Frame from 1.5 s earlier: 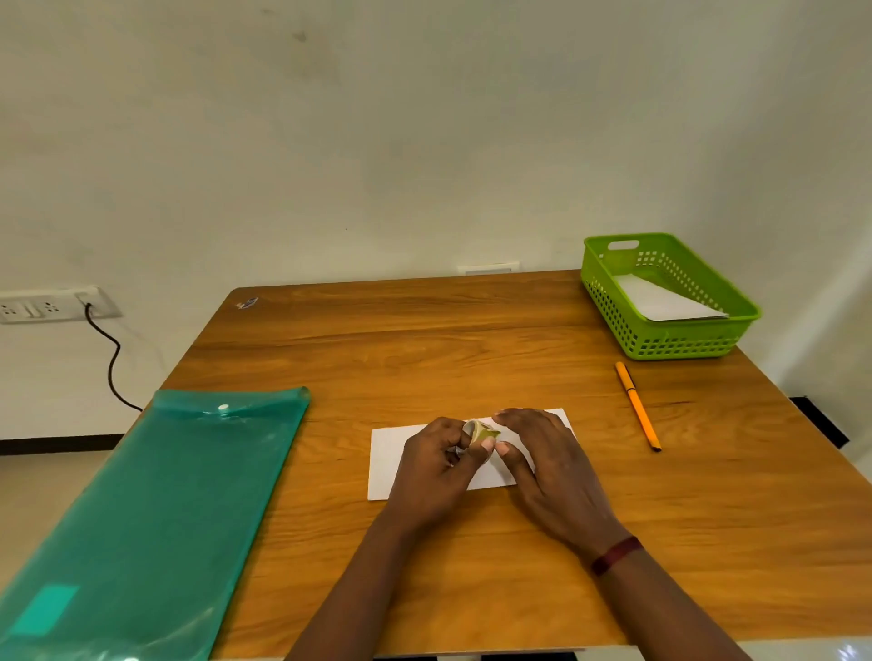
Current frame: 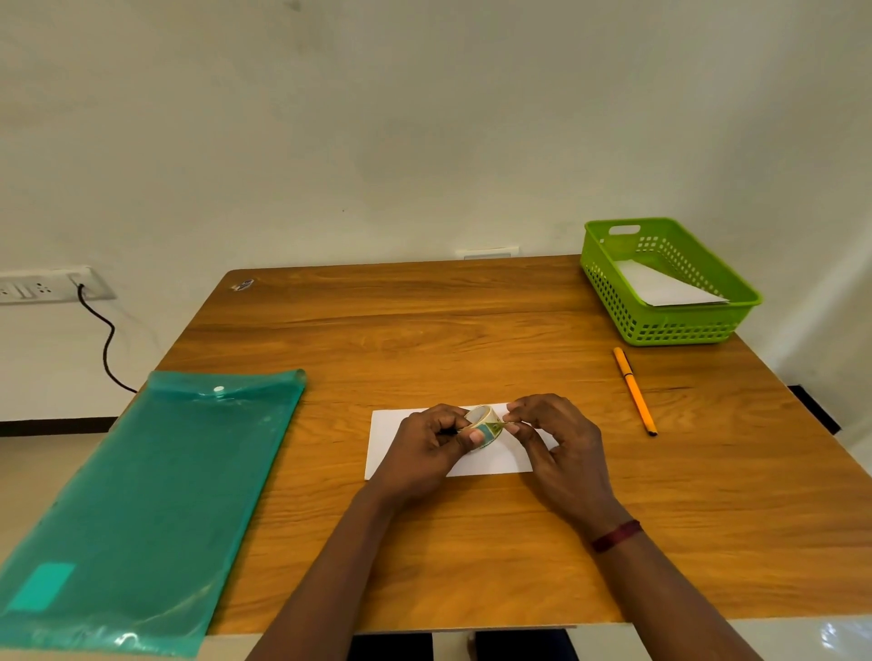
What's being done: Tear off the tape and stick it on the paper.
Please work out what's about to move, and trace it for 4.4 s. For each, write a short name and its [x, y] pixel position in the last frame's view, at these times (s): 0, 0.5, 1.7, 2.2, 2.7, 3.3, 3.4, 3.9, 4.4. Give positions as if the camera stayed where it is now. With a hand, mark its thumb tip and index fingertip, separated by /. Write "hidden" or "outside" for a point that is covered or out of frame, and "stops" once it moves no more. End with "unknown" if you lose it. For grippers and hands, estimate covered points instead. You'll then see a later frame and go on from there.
small roll of patterned tape: [482, 425] [482, 423] [457, 395] [343, 335] [351, 346] [341, 350] stops
small green piece of tape: [496, 428] [494, 427] [511, 416] [516, 417] [514, 415] [558, 400] [573, 401] [563, 418] [561, 418]
left hand: [479, 432]/[482, 435] [478, 427]/[481, 430] [455, 401]/[459, 405] [348, 342]/[343, 330] [354, 349]/[352, 331] [529, 429]/[523, 393] [545, 437]/[541, 406] [550, 442]/[548, 419] [544, 450]/[551, 416]
right hand: [515, 424]/[510, 416] [516, 425]/[511, 416] [529, 416]/[522, 402] [533, 414]/[520, 398] [532, 415]/[525, 399] [577, 401]/[569, 387] [591, 400]/[581, 388] [572, 407]/[559, 403] [567, 410]/[551, 405]

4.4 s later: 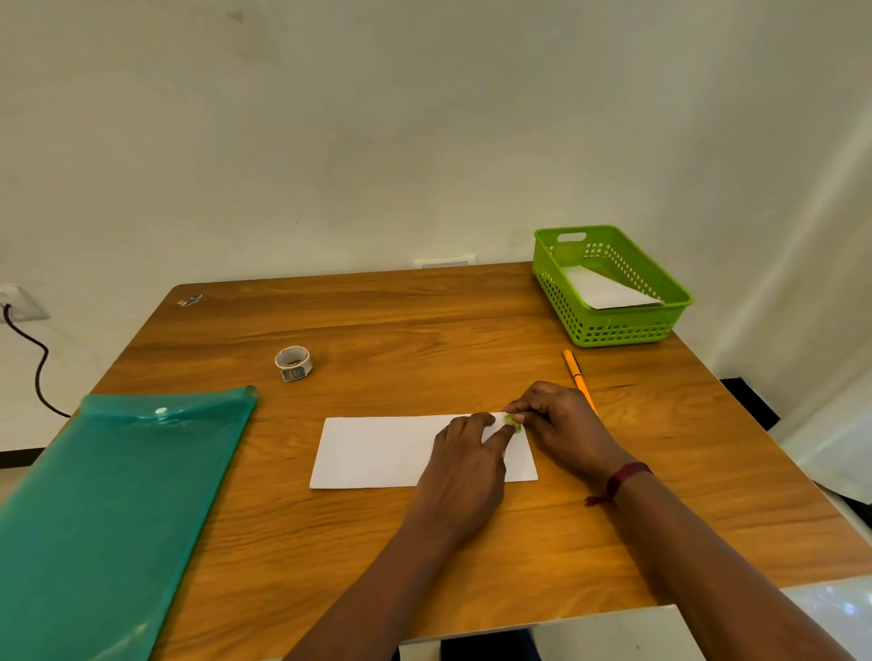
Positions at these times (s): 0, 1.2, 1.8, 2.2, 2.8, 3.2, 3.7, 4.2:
small green piece of tape: [512, 421] [512, 423] [513, 428] [512, 427] [460, 376] [435, 311] [494, 254] [546, 201]
white folded paper: [422, 450] [422, 450] [422, 450] [422, 450] [423, 440] [437, 377] [516, 339] [587, 270]
left hand: [497, 454]/[505, 419] [493, 455]/[504, 434] [480, 430]/[494, 406] [363, 423]/[354, 399] [392, 433]/[373, 457] [408, 387]/[411, 393] [518, 378]/[512, 370] [601, 323]/[568, 308]
right hand: [520, 413]/[504, 409] [534, 471]/[527, 440] [523, 452]/[516, 431] [416, 467]/[412, 429] [418, 461]/[418, 442] [483, 420]/[481, 420] [563, 384]/[553, 378] [655, 284]/[641, 296]

